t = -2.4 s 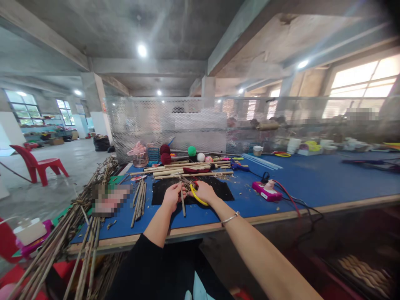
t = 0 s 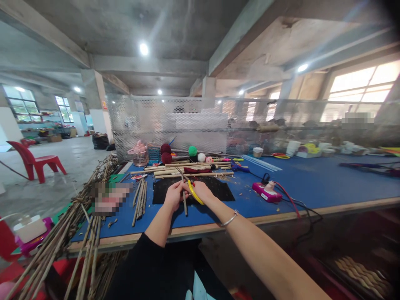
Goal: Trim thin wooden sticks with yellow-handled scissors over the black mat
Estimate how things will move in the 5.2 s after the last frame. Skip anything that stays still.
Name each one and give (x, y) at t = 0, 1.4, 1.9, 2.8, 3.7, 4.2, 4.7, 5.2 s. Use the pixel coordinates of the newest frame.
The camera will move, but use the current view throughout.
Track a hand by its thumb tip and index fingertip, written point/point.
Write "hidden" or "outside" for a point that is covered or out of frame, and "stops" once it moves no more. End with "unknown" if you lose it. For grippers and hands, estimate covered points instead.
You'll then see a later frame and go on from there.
yellow-handled scissors: (191, 187) (193, 188) (191, 190) (200, 186) (190, 189) stops
right hand: (183, 188)/(190, 190) (186, 191)/(196, 185) (184, 191)/(190, 190) (194, 186)/(201, 188) (183, 193)/(188, 189) (182, 191)/(188, 190) (185, 191)/(192, 186) (183, 191)/(192, 188)

